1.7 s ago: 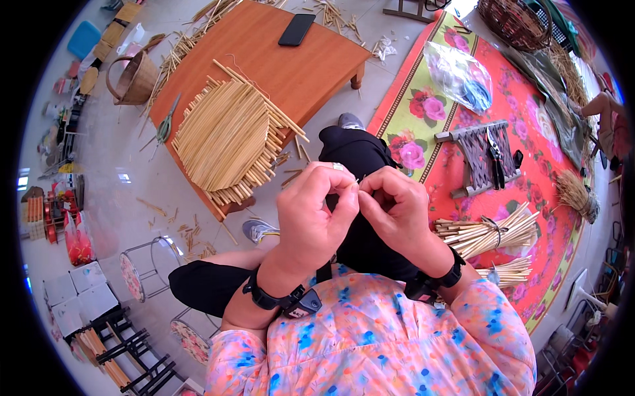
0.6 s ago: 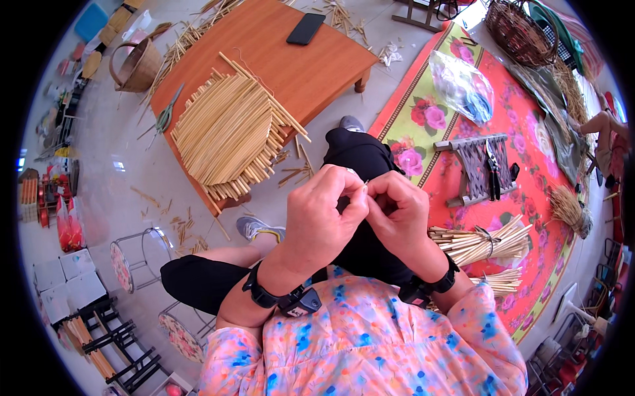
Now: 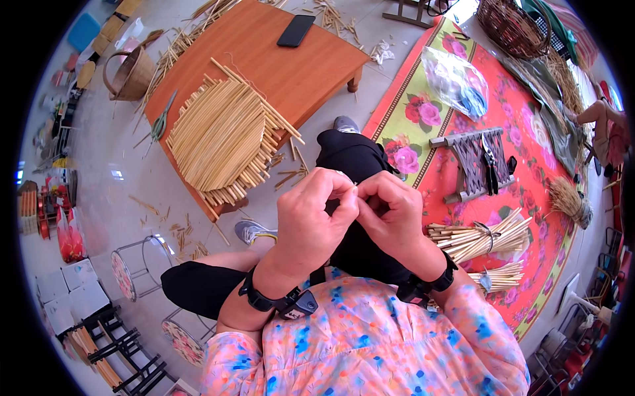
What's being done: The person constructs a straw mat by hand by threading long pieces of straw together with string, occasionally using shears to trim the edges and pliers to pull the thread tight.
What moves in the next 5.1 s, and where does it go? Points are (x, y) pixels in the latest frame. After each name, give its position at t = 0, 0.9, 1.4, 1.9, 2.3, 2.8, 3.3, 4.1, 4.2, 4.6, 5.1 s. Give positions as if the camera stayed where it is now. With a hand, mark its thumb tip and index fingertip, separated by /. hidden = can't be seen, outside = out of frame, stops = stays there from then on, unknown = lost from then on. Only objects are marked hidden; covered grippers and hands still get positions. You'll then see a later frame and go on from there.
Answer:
white thread: (356, 185) (353, 185) (366, 218) (367, 221) (366, 220) (366, 221) (368, 223) (363, 217) (374, 237) (394, 332) (396, 338)
sewing needle: hidden hidden (355, 192) (359, 194) (360, 193) (359, 197) (363, 197) hidden hidden hidden (445, 287)
left hand: (351, 190)/(344, 189) (350, 188)/(344, 186) (353, 194)/(348, 196) (361, 200)/(356, 200) (359, 200)/(356, 198) (360, 200)/(358, 205) (362, 206)/(360, 205) (344, 197)/(347, 191) (355, 241)/(361, 232) (345, 395)/(368, 393) outside
right hand: (353, 199)/(361, 196) (351, 199)/(359, 197) (363, 189)/(363, 185) (363, 192)/(366, 192) (367, 188)/(363, 194) (363, 196)/(363, 194) (365, 189)/(365, 195) (366, 205)/(368, 202) (377, 232)/(382, 229) (430, 315)/(426, 309) (428, 295)/(423, 290)

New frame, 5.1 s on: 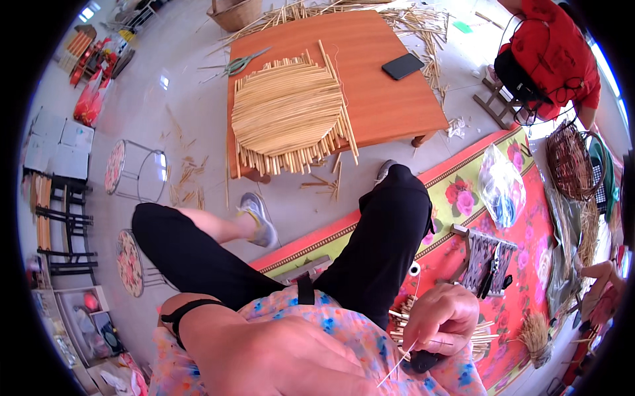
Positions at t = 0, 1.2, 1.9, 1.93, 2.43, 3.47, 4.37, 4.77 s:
white thread: (394, 367) (333, 393) (349, 264) (349, 263) (327, 253) (319, 214) (328, 217) (333, 215)
sewing needle: (440, 343) hidden hidden hidden (349, 237) hidden hidden hidden
left hand: outside outside (335, 266)/(338, 265) (335, 265)/(337, 263) (327, 239)/(325, 239) (309, 215)/(308, 212) (323, 219)/(319, 216) (325, 220)/(320, 217)
right hand: (424, 343)/(420, 338) (427, 350)/(428, 343) (338, 277)/(337, 273) (338, 275)/(337, 271) (336, 233)/(337, 226) (318, 228)/(323, 226) (328, 224)/(333, 224) (331, 227)/(337, 226)

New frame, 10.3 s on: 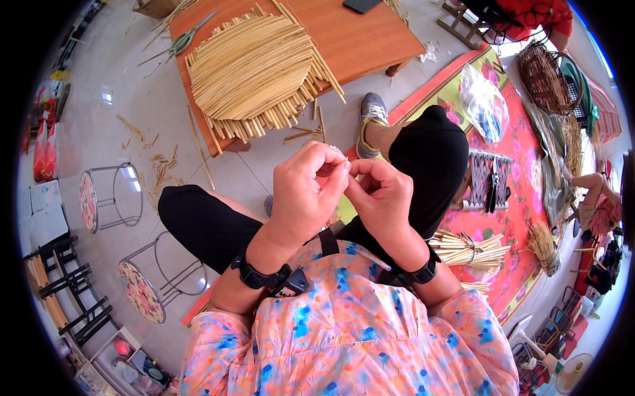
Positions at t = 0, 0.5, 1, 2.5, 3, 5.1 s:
white thread: (348, 164) (347, 180) (352, 178) (339, 188) (391, 213) (434, 63)
sewing needle: hidden (357, 163) hidden (358, 165) (402, 159) hidden
left hand: (343, 165)/(340, 162) (344, 169)/(344, 168) (351, 175)/(350, 171) (339, 166)/(343, 178) (383, 185)/(391, 172) unknown
right hand: (343, 173)/(349, 172) (350, 167)/(352, 162) (356, 162)/(353, 168) (351, 172)/(348, 161) (397, 156)/(386, 161) (456, 180)/(464, 166)

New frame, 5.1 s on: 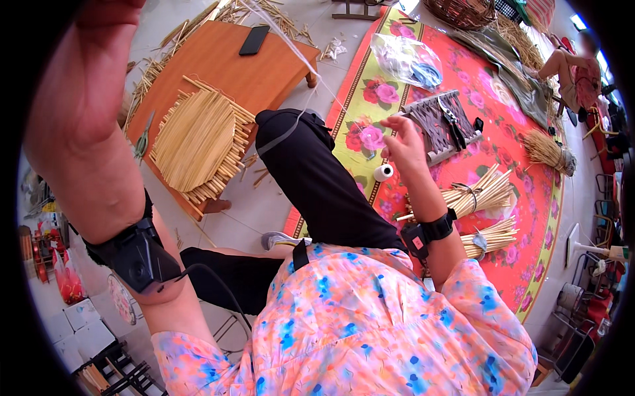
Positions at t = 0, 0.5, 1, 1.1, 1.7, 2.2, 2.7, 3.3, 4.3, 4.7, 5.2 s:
white thread: (303, 59) (336, 56) (197, 182) (187, 212) (214, 252) (238, 257) (235, 246) (237, 258) (235, 266) stops
sewing needle: hidden hidden hidden (58, 270) (143, 312) hidden hidden hidden hidden hidden hidden
right hand: (384, 137)/(386, 121) (391, 144)/(391, 143) (396, 157)/(391, 126) (377, 158)/(367, 120) (323, 193)/(317, 192) (315, 183)/(307, 181) (301, 164)/(298, 163) (312, 194)/(299, 181) (289, 162)/(271, 142) (301, 139)/(290, 119) (281, 117)/(279, 109)

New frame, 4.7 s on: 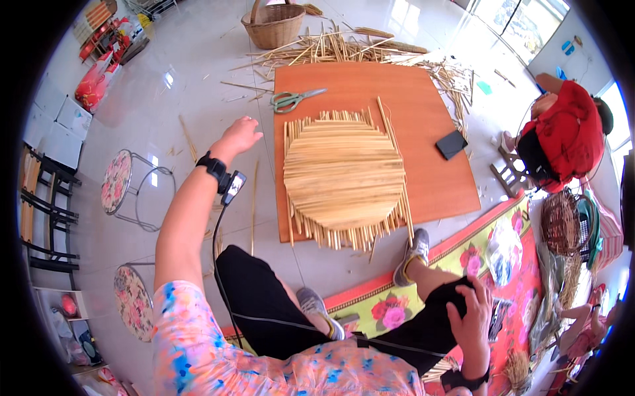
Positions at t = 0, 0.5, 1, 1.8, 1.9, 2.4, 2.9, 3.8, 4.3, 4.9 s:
green-handled scissors: (296, 99) (298, 98) (284, 75) (319, 338) (318, 345) (343, 367) (376, 350) (381, 360) (383, 355) (388, 364)
white thread: (303, 327) (303, 327) (303, 327) (303, 327) (380, 345) (386, 338) (396, 325) (435, 343) (428, 359) (418, 356)
left hand: (258, 134)/(254, 125) (279, 109)/(278, 101) (272, 95)/(268, 88) (308, 362)/(306, 350) (308, 369)/(308, 353) (313, 380)/(325, 364) (344, 349)/(354, 335) (351, 369)/(362, 352) (354, 370)/(375, 353) (360, 389)/(376, 373)
right hand: (453, 307)/(463, 290) (462, 286)/(465, 278) (461, 292)/(469, 286) (418, 351)/(423, 344) (409, 360)/(413, 352) (406, 351)/(409, 349) (421, 343)/(420, 337) (436, 334)/(429, 335) (451, 348)/(443, 334) (420, 359)/(411, 351)

